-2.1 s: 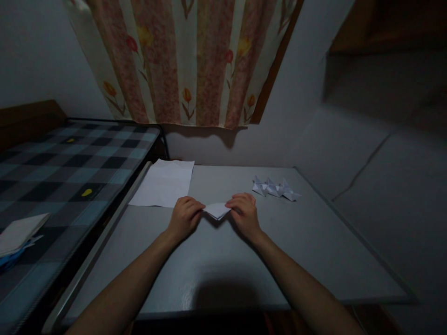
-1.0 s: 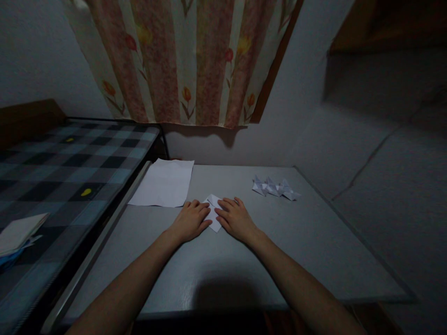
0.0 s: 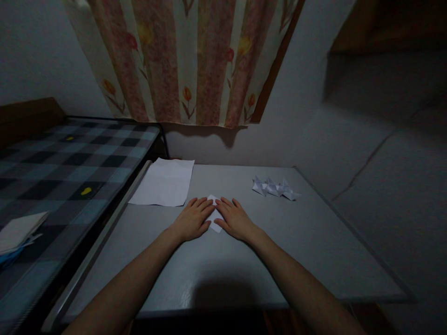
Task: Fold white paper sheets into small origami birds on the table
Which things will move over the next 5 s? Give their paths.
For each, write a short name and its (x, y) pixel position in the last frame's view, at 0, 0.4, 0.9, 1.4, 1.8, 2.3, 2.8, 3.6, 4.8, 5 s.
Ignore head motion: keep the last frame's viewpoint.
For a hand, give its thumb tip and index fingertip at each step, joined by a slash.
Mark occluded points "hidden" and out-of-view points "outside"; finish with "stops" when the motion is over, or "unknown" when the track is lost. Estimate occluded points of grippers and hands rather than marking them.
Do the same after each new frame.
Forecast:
left hand: (210, 222)/(215, 210) (209, 222)/(213, 205) (207, 222)/(211, 206) (201, 212)/(205, 200) (199, 214)/(203, 213) (216, 228)/(204, 218) (214, 228)/(204, 218) (215, 230)/(204, 218) (210, 214)/(212, 210) (205, 207)/(205, 204)
right hand: (215, 221)/(213, 206) (217, 223)/(217, 202) (229, 210)/(226, 204) (230, 209)/(228, 206) (231, 213)/(223, 214) (220, 222)/(209, 215) (227, 220)/(219, 218) (230, 206)/(227, 199) (220, 211)/(223, 206) (218, 214)/(218, 204)

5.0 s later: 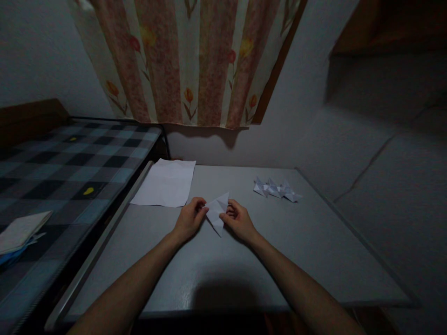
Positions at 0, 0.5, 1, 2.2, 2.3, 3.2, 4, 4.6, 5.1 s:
left hand: (206, 208)/(206, 205) (218, 234)/(216, 205) (219, 230)/(217, 200) (211, 220)/(212, 206) (212, 221)/(209, 197) (216, 223)/(214, 223) (209, 215)/(212, 217) (209, 213)/(212, 210) (207, 209)/(209, 205)
right hand: (219, 215)/(220, 205) (215, 228)/(216, 205) (220, 219)/(219, 202) (221, 213)/(221, 206) (221, 212)/(223, 207) (221, 213)/(223, 216) (228, 214)/(221, 211) (222, 215)/(219, 209) (221, 216)/(218, 205)

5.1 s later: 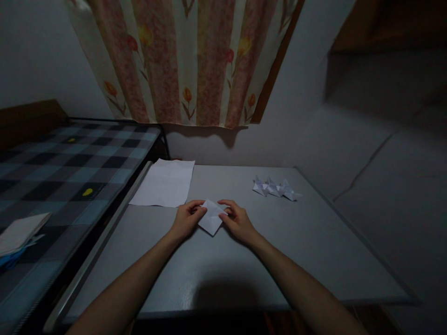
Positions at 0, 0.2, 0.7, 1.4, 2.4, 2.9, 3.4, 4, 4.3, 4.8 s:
folded white origami paper: (212, 217) (210, 219) (212, 216) (215, 207) (215, 210) (215, 208) (214, 204) (213, 211) (216, 215) (215, 215)
left hand: (206, 209)/(208, 205) (206, 207)/(205, 207) (206, 210)/(206, 200) (212, 220)/(210, 209) (209, 215)/(211, 215) (210, 213)/(211, 211) (208, 212)/(210, 212) (211, 215)/(211, 208) (210, 214)/(209, 215) (208, 211)/(207, 214)
right hand: (220, 215)/(216, 204) (218, 218)/(214, 207) (222, 217)/(216, 212) (224, 214)/(220, 208) (223, 213)/(219, 213) (223, 213)/(222, 213) (223, 211)/(221, 210) (219, 213)/(217, 210) (215, 219)/(215, 213) (215, 219)/(216, 216)

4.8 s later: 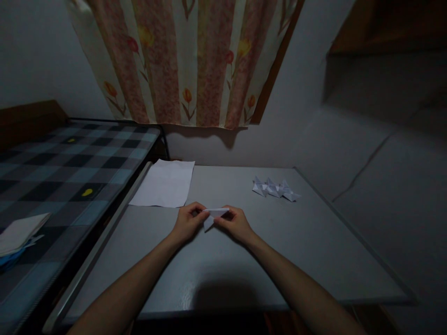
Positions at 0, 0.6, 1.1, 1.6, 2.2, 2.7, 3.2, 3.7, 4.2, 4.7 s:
left hand: (208, 212)/(206, 215) (210, 214)/(209, 211) (216, 226)/(210, 211) (207, 217)/(213, 209) (211, 217)/(209, 203) (214, 220)/(212, 217) (204, 214)/(208, 217) (213, 219)/(211, 202) (215, 224)/(215, 208) (213, 220)/(208, 212)

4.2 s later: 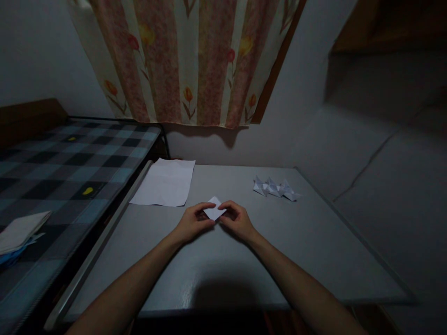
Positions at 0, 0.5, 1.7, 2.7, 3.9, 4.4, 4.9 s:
folded white origami paper: (214, 209) (214, 211) (215, 213) (212, 216) (212, 221) stops
left hand: (215, 224)/(215, 207) (214, 219)/(209, 212) (213, 215)/(214, 216) (210, 220)/(211, 212) (212, 229)/(206, 226) (212, 223)/(209, 224) (210, 219)/(207, 221)
right hand: (220, 218)/(219, 210) (219, 217)/(220, 215) (217, 215)/(216, 215) (216, 217)/(214, 213) (218, 224)/(215, 223) (216, 228)/(214, 219) (210, 223)/(213, 219)

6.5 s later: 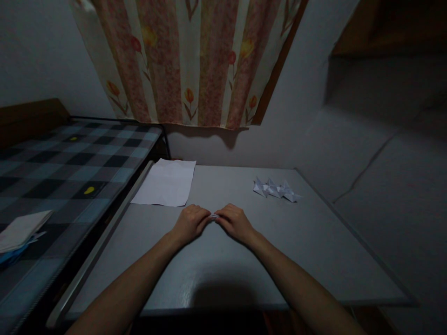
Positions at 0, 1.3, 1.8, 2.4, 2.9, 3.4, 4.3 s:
folded white origami paper: (214, 217) (213, 225) (215, 210) (216, 203) (219, 201) (230, 194) (280, 201)
left hand: (212, 218)/(209, 219) (211, 220)/(211, 219) (203, 207)/(204, 208) (195, 202)/(197, 203) (195, 202)/(196, 202) (199, 204)/(199, 202) (198, 205)/(199, 203)
right hand: (215, 218)/(213, 217) (216, 217)/(215, 219) (227, 206)/(227, 207) (239, 202)/(236, 202) (243, 200)/(240, 200) (247, 197)/(245, 196) (296, 195)/(297, 197)

